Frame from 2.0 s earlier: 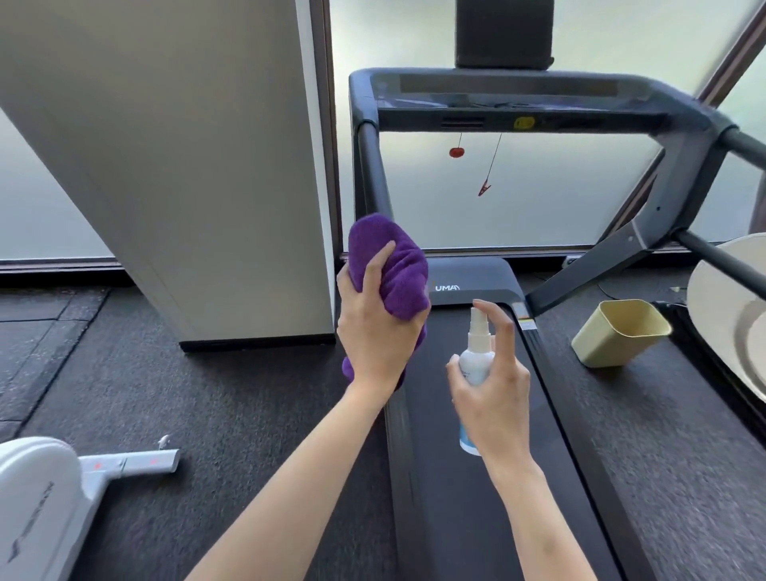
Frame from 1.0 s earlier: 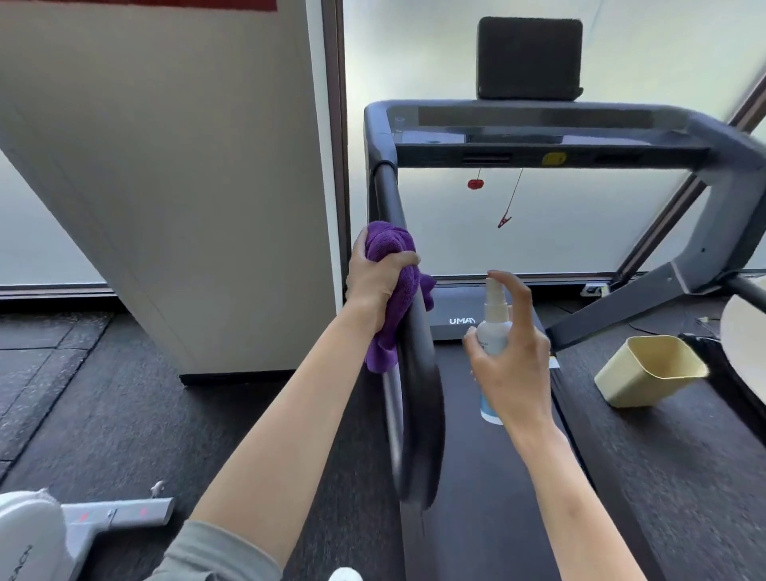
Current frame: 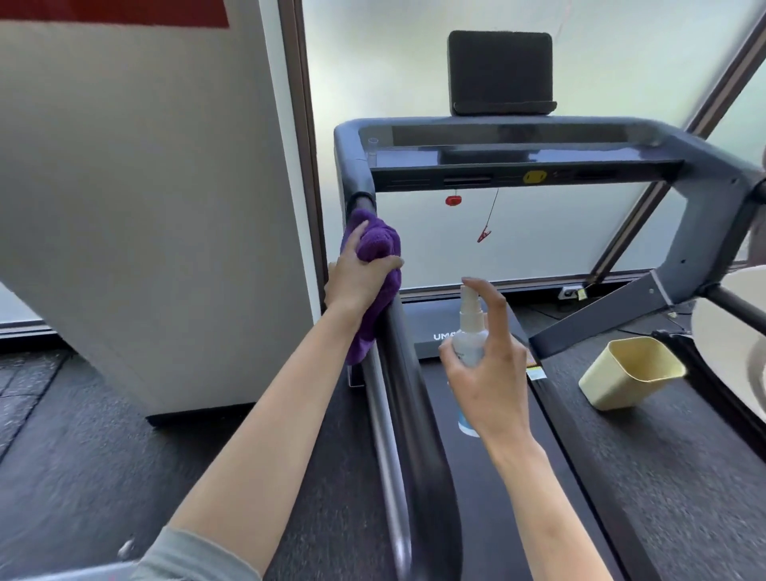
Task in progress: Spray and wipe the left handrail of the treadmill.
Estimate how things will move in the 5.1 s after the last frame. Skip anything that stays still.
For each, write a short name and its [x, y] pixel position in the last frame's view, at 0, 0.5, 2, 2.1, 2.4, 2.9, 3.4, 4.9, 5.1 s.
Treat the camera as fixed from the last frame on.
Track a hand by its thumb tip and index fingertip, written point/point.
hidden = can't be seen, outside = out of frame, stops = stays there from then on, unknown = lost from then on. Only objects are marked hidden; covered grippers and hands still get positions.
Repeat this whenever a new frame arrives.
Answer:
purple cloth: [375, 276] [401, 393] [269, 355] [275, 348] [289, 329] [283, 324] [286, 346] [369, 371] [359, 336]
small spray bottle: [472, 357] [521, 487] [330, 415] [333, 407] [343, 393] [348, 393] [343, 464] [329, 469] [331, 461]
left hand: [410, 258]/[373, 220] [444, 396]/[411, 329] [288, 333]/[293, 302] [296, 327]/[301, 299] [310, 315]/[322, 291] [305, 315]/[320, 294] [306, 337]/[328, 318] [385, 386]/[388, 385] [382, 341]/[380, 343]
right hand: [447, 340]/[464, 283] [478, 449]/[507, 393] [332, 403]/[353, 356] [336, 390]/[358, 352] [351, 384]/[376, 351] [353, 385]/[384, 359] [349, 455]/[389, 437] [343, 453]/[379, 427] [345, 444]/[380, 420]

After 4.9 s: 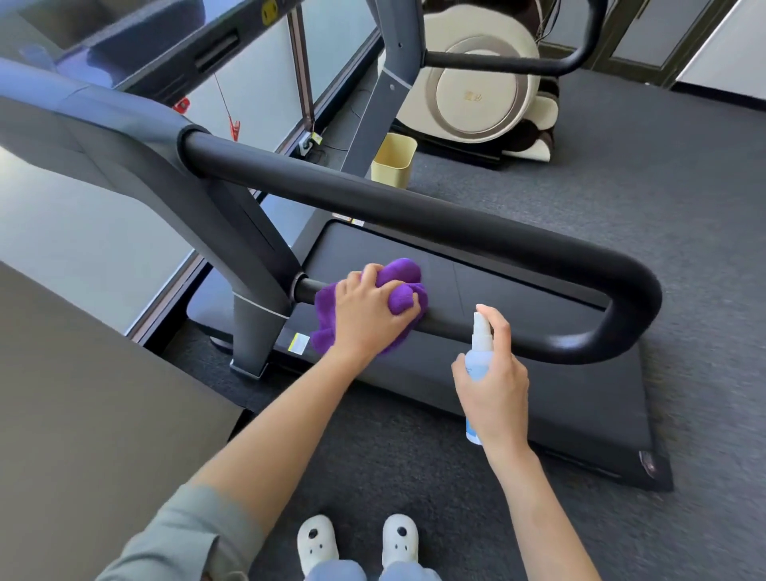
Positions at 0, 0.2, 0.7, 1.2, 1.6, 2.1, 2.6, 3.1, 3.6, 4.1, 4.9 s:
purple cloth: [373, 305] [321, 295] [445, 319] [389, 309] [442, 318] [519, 334] [459, 328] [616, 350] [609, 349] [527, 334] [333, 293]
small spray bottle: [479, 375] [475, 370] [515, 380] [531, 382] [576, 397] [637, 441] [636, 441] [675, 444] [686, 451] [666, 443] [549, 410]
left hand: [409, 295]/[396, 297] [352, 274]/[341, 282] [490, 306]/[469, 307] [435, 284]/[416, 289] [485, 307]/[458, 307] [575, 329]/[548, 322] [499, 313]/[477, 299] [646, 314]/[574, 276] [645, 316]/[601, 290] [600, 358]/[546, 316] [381, 290]/[357, 287]
right hand: [461, 359]/[477, 309] [457, 354]/[474, 304] [493, 362]/[514, 313] [515, 366]/[537, 318] [552, 379]/[579, 331] [605, 415]/[650, 375] [604, 414]/[649, 374] [640, 418]/[700, 376] [652, 422]/[707, 382] [634, 417]/[684, 375] [526, 387]/[563, 343]

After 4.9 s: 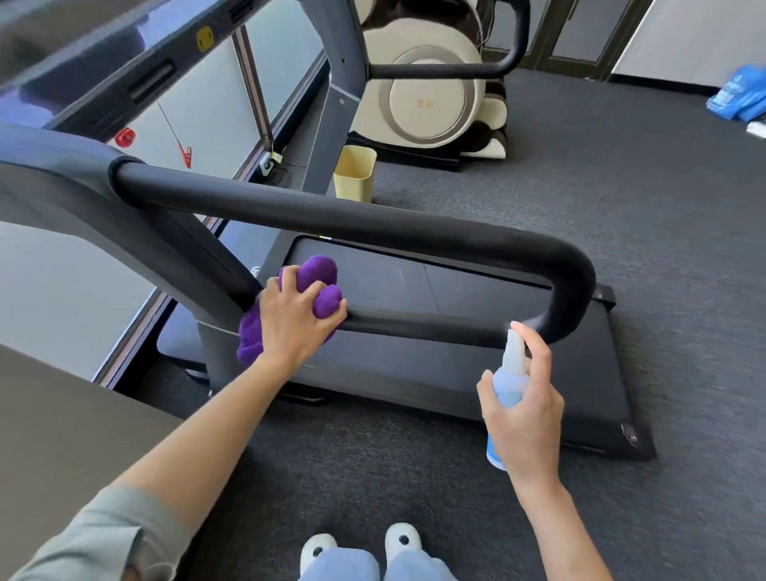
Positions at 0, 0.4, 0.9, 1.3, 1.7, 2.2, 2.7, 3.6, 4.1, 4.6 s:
purple cloth: [293, 308] [316, 310] [359, 317] [308, 310] [353, 318] [416, 333] [469, 337] [562, 344] [477, 347] [350, 331]
small spray bottle: [507, 395] [456, 389] [487, 420] [495, 441] [541, 467] [646, 412] [650, 295] [636, 255] [575, 253] [524, 239]
left hand: [340, 299]/[319, 299] [349, 297]/[335, 294] [405, 348]/[383, 302] [339, 348]/[335, 293] [403, 338]/[377, 299] [469, 352]/[432, 303] [503, 335]/[474, 315] [535, 338]/[514, 328] [454, 315]/[423, 329] [323, 295]/[309, 311]
right hand: [486, 376]/[512, 329] [437, 370]/[456, 322] [466, 397]/[491, 350] [473, 415]/[499, 370] [518, 436]/[554, 390] [607, 391]/[639, 340] [612, 288]/[635, 236] [605, 262]/[615, 219] [544, 261]/[545, 217] [515, 253]/[488, 213]

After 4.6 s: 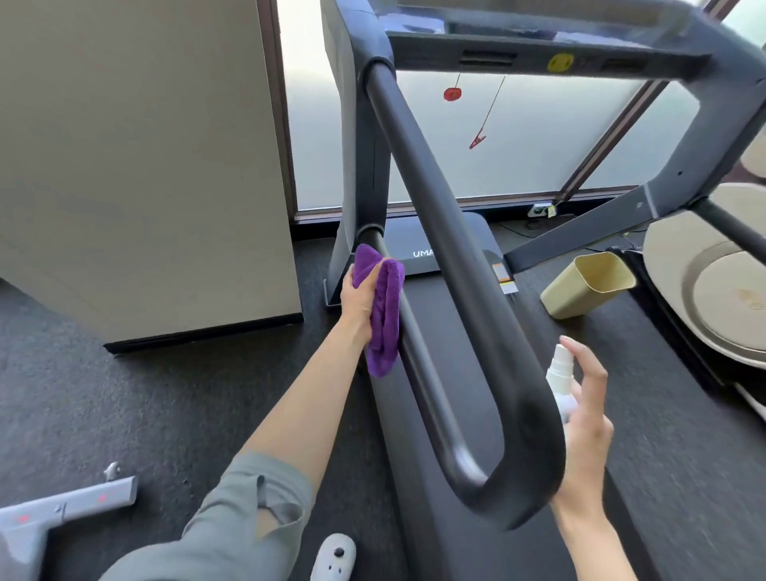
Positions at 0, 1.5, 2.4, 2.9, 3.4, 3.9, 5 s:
purple cloth: [382, 305] [445, 489] [536, 469] [483, 317] [430, 191] [416, 174] [395, 144]
small spray bottle: [560, 399] [586, 453] [658, 522] [692, 458] [612, 320] [583, 270] [571, 53]
left hand: [394, 260]/[381, 264] [474, 435]/[464, 437] [598, 441]/[475, 414] [544, 268]/[452, 262] [459, 152]/[399, 156] [441, 132]/[375, 134] [423, 101]/[368, 103]
right hand: [532, 394]/[561, 341] [554, 422]/[592, 375] [614, 483]/[672, 444] [642, 417]/[729, 375] [579, 289]/[646, 230] [551, 244]/[609, 180] [539, 62]/outside

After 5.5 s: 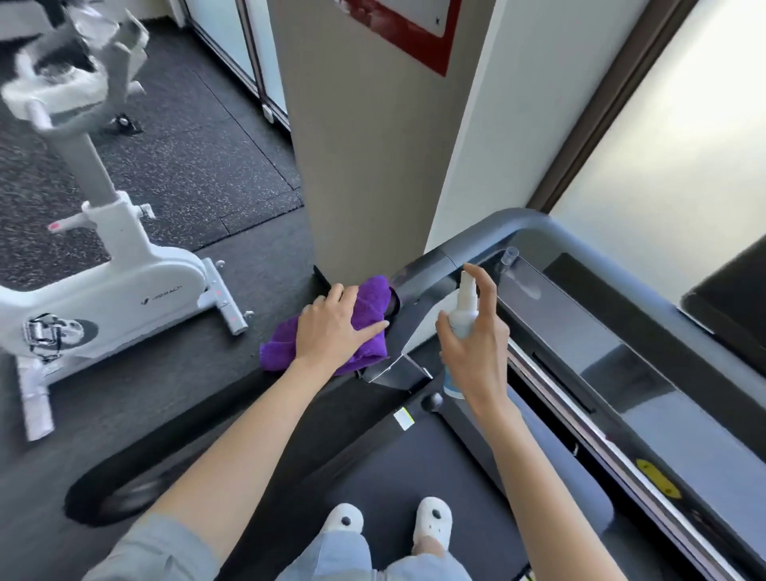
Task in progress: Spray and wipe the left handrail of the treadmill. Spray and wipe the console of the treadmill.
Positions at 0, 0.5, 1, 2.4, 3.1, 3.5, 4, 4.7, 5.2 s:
purple cloth: [335, 329] [312, 356] [364, 309] [453, 253] [451, 252] [415, 277] [465, 244] [480, 232] [434, 263]
small spray bottle: [462, 331] [499, 307] [509, 287] [550, 275] [547, 274] [550, 271] [561, 264] [580, 288] [613, 260]
left hand: [386, 321]/[351, 292] [357, 315]/[317, 317] [393, 276]/[359, 274] [497, 230]/[460, 213] [493, 227]/[461, 209] [454, 261]/[428, 230] [499, 222]/[489, 203] [508, 209]/[509, 197] [465, 245]/[462, 219]
right hand: [448, 313]/[463, 267] [482, 299]/[483, 253] [499, 283]/[502, 243] [538, 272]/[552, 226] [533, 270]/[548, 226] [537, 268]/[552, 222] [546, 261]/[562, 216] [565, 283]/[584, 240] [605, 255]/[626, 218]

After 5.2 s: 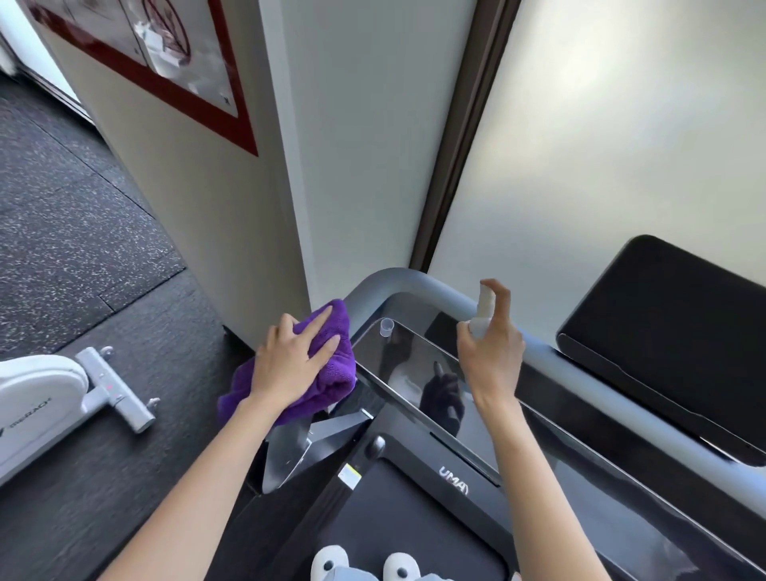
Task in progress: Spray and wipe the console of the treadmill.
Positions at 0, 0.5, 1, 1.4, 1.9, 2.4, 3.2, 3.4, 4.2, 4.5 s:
purple cloth: [302, 365] [299, 372] [300, 373] [299, 372] [335, 329] [313, 359] [328, 343] [326, 338] [404, 321] [407, 332]
small spray bottle: [481, 332] [479, 410] [446, 355] [386, 330] [425, 338] [438, 354] [459, 363] [460, 365] [503, 372] [532, 393]
small clear plastic cap: [387, 327] [387, 327] [387, 327] hidden hidden hidden [439, 360] [439, 364] [481, 361] [504, 384]
left hand: [333, 336]/[327, 304] [331, 346]/[324, 313] [331, 348]/[322, 317] [336, 351]/[319, 316] [370, 302]/[346, 273] [354, 358]/[335, 308] [365, 334]/[351, 290] [354, 314]/[353, 284] [445, 323]/[444, 283] [443, 337]/[435, 296]
right hand: [473, 327]/[483, 286] [465, 402]/[478, 359] [429, 345]/[447, 300] [386, 332]/[383, 285] [412, 333]/[423, 287] [420, 350]/[431, 298] [433, 356]/[453, 303] [437, 359]/[456, 306] [471, 358]/[501, 308] [500, 378]/[533, 328]

